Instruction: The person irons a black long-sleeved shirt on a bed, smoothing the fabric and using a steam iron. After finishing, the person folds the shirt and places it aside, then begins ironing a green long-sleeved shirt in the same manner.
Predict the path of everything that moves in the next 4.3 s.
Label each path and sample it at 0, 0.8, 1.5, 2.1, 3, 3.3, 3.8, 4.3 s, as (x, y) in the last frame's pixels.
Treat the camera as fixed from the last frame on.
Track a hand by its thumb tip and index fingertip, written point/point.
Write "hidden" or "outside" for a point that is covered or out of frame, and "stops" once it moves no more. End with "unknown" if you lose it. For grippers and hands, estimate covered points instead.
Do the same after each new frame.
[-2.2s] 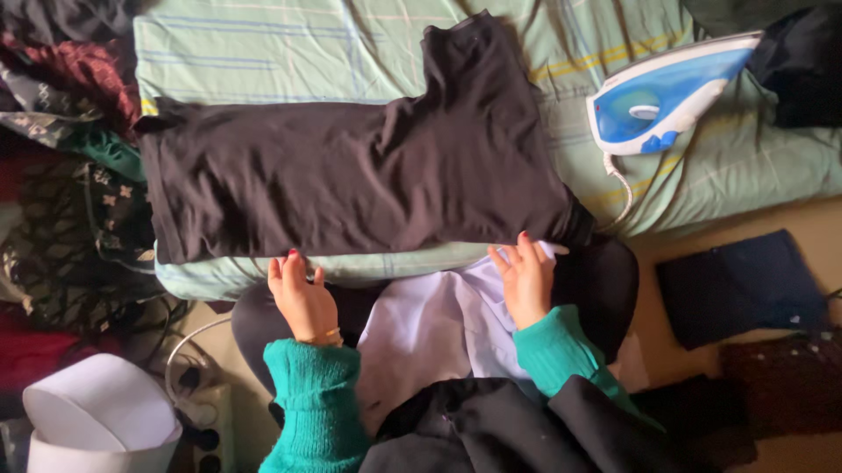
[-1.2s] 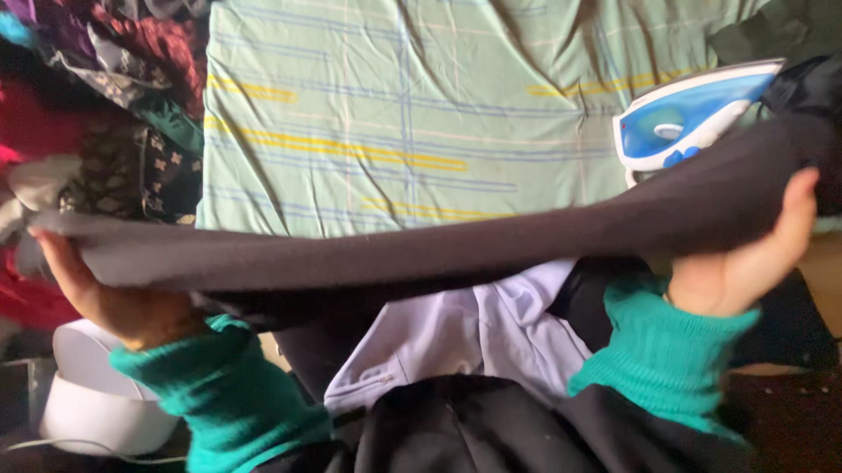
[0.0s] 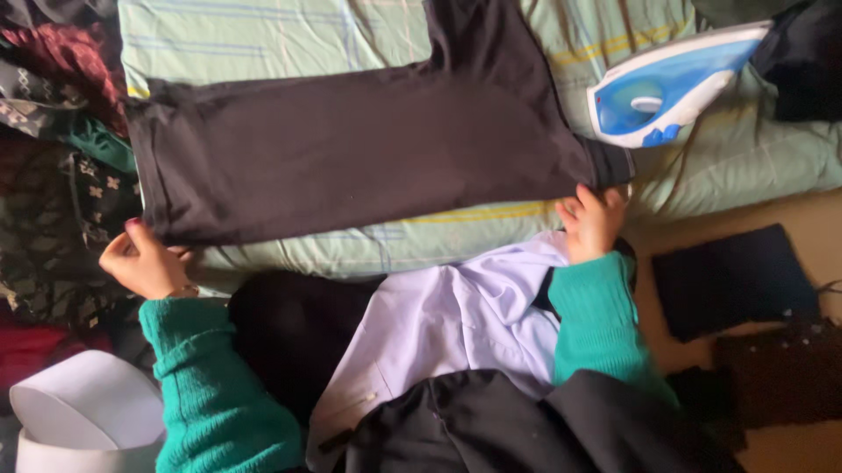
blue and white steam iron: (664, 89) (724, 65) (537, 170) (532, 161) (530, 148) (534, 167) (532, 198) (483, 171)
left hand: (139, 231)/(135, 241) (498, 234)/(495, 186) (483, 239)/(486, 197) (483, 238)/(486, 196) (482, 237)/(485, 195) (481, 236)/(484, 196) (409, 188)/(398, 154) (322, 167)/(278, 147)
right hand: (578, 194)/(594, 189) (733, 69)/(775, 55) (539, 123)/(560, 107) (549, 130)/(567, 89) (553, 112)/(574, 74) (556, 134)/(576, 96) (564, 152)/(581, 114) (511, 132)/(527, 94)

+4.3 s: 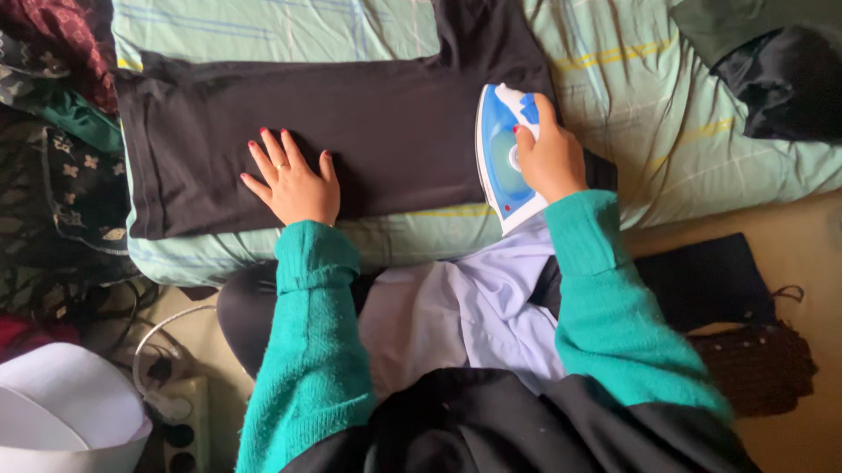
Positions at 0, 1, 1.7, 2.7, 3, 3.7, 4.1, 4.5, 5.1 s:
blue and white steam iron: (513, 158) (545, 175) (467, 108) (451, 111) (440, 112) (448, 132) (496, 143) (419, 155) (400, 161)
left hand: (327, 155)/(282, 132) (289, 158)/(243, 130) (231, 149)/(182, 128) (174, 167)/(145, 167) (171, 165)/(141, 161) (286, 147)/(249, 117) (287, 147)/(248, 116) (273, 145)/(251, 117) (209, 163)/(164, 147)
right hand: (520, 129)/(536, 92) (541, 152)/(551, 125) (462, 85)/(494, 84) (441, 87)/(472, 83) (431, 92)/(456, 81) (450, 125)/(468, 106) (499, 142)/(511, 119) (412, 154)/(433, 129) (395, 168)/(415, 142)

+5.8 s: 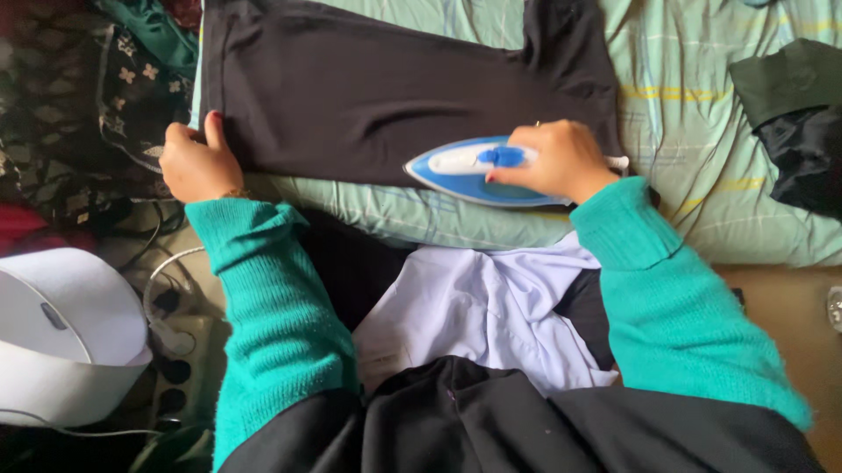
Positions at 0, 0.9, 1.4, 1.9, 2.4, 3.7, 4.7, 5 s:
blue and white steam iron: (487, 171) (378, 168) (350, 163) (347, 165) (339, 162) (305, 145) (313, 131) (422, 126)
left hand: (210, 113)/(196, 141) (192, 118)/(194, 144) (194, 130)/(191, 136) (192, 131)/(190, 138) (174, 136)/(178, 140) (214, 177)/(220, 177) (202, 154)/(200, 158) (201, 156)/(199, 161)
right hand: (490, 177)/(517, 155) (374, 176)/(407, 152) (339, 140)/(365, 151) (330, 131)/(358, 154) (347, 166)/(368, 138) (299, 132)/(329, 113) (306, 123)/(333, 98) (429, 112)/(448, 91)

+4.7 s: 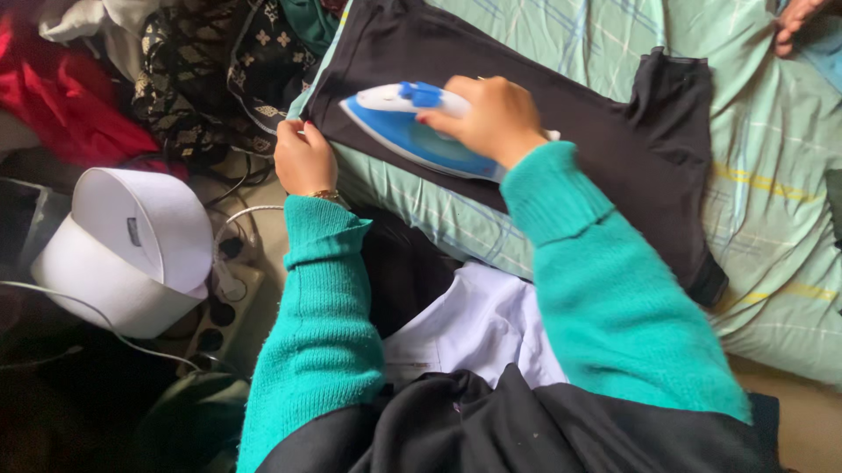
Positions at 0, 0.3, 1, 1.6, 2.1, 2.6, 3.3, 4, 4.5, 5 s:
blue and white steam iron: (424, 129) (522, 149) (451, 121) (413, 103) (414, 105) (413, 105) (416, 77) (508, 121) (519, 124) (516, 122)
left hand: (309, 123)/(304, 127) (307, 125)/(303, 128) (312, 125)/(303, 127) (318, 125)/(309, 134) (315, 127)/(309, 135) (315, 127)/(308, 136) (314, 125)/(309, 134) (313, 127)/(308, 135) (368, 13)/(361, 3) outside
right hand: (422, 120)/(450, 103) (534, 139)/(556, 124) (454, 113)/(479, 97) (408, 72)/(436, 94) (406, 61)/(424, 96) (413, 102)/(442, 84) (416, 67)/(451, 56) (517, 114)/(546, 104) (527, 119)/(552, 108) (526, 118)/(552, 107)

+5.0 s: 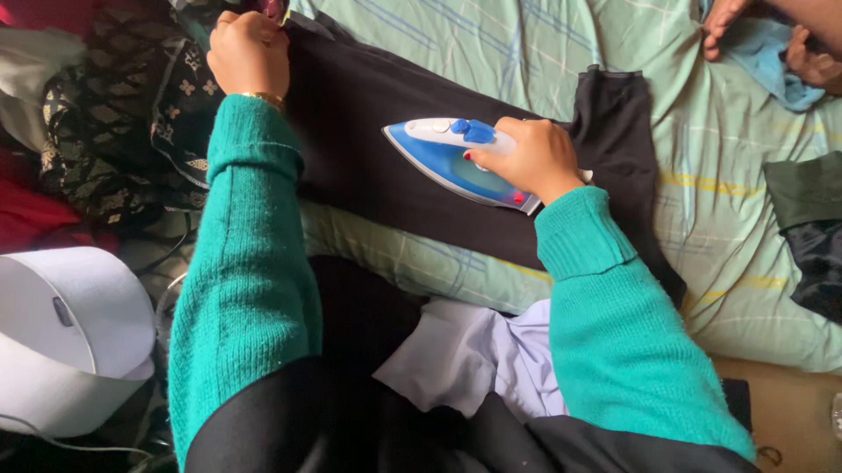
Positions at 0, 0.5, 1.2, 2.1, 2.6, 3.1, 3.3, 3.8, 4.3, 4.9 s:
blue and white steam iron: (460, 159) (403, 126) (351, 119) (443, 130) (512, 154) (569, 172) (540, 176) (497, 201) (626, 209) (625, 210)
left hand: (280, 36)/(276, 31) (258, 168)/(230, 175) (247, 163)/(242, 180) (246, 163)/(240, 184) (243, 162)/(238, 184) (241, 161)/(237, 179) (241, 162)/(234, 180) (231, 160)/(227, 185) (220, 161)/(217, 186) (227, 160)/(206, 164)
right hand: (470, 155)/(495, 141) (405, 116)/(433, 107) (350, 105)/(388, 96) (450, 107)/(481, 122) (523, 131)/(547, 142) (581, 149)/(604, 166) (554, 163)/(576, 172) (500, 199)/(535, 193) (642, 201)/(668, 206) (642, 200)/(660, 206)

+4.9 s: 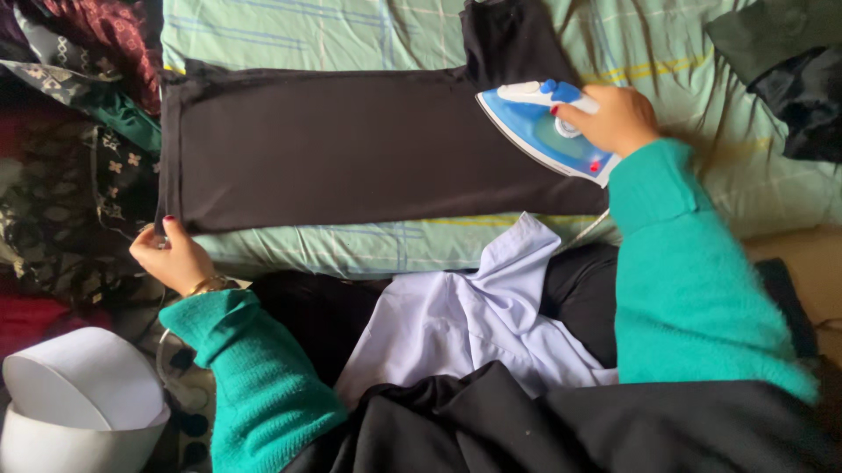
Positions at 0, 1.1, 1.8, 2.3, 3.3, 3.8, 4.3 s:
blue and white steam iron: (546, 129) (543, 122) (549, 185) (534, 192) (697, 122) (538, 53) (547, 62)
left hand: (169, 220)/(154, 229) (295, 229)/(282, 216) (276, 227)/(269, 219) (243, 225)/(244, 222) (237, 219)/(234, 218) (233, 220)/(231, 215) (220, 217)/(218, 212)
right hand: (555, 113)/(581, 110) (552, 119)/(570, 91) (557, 189)/(585, 168) (537, 204)/(560, 176) (718, 107)/(736, 110) (551, 14)/(575, 23) (554, 23)/(577, 35)

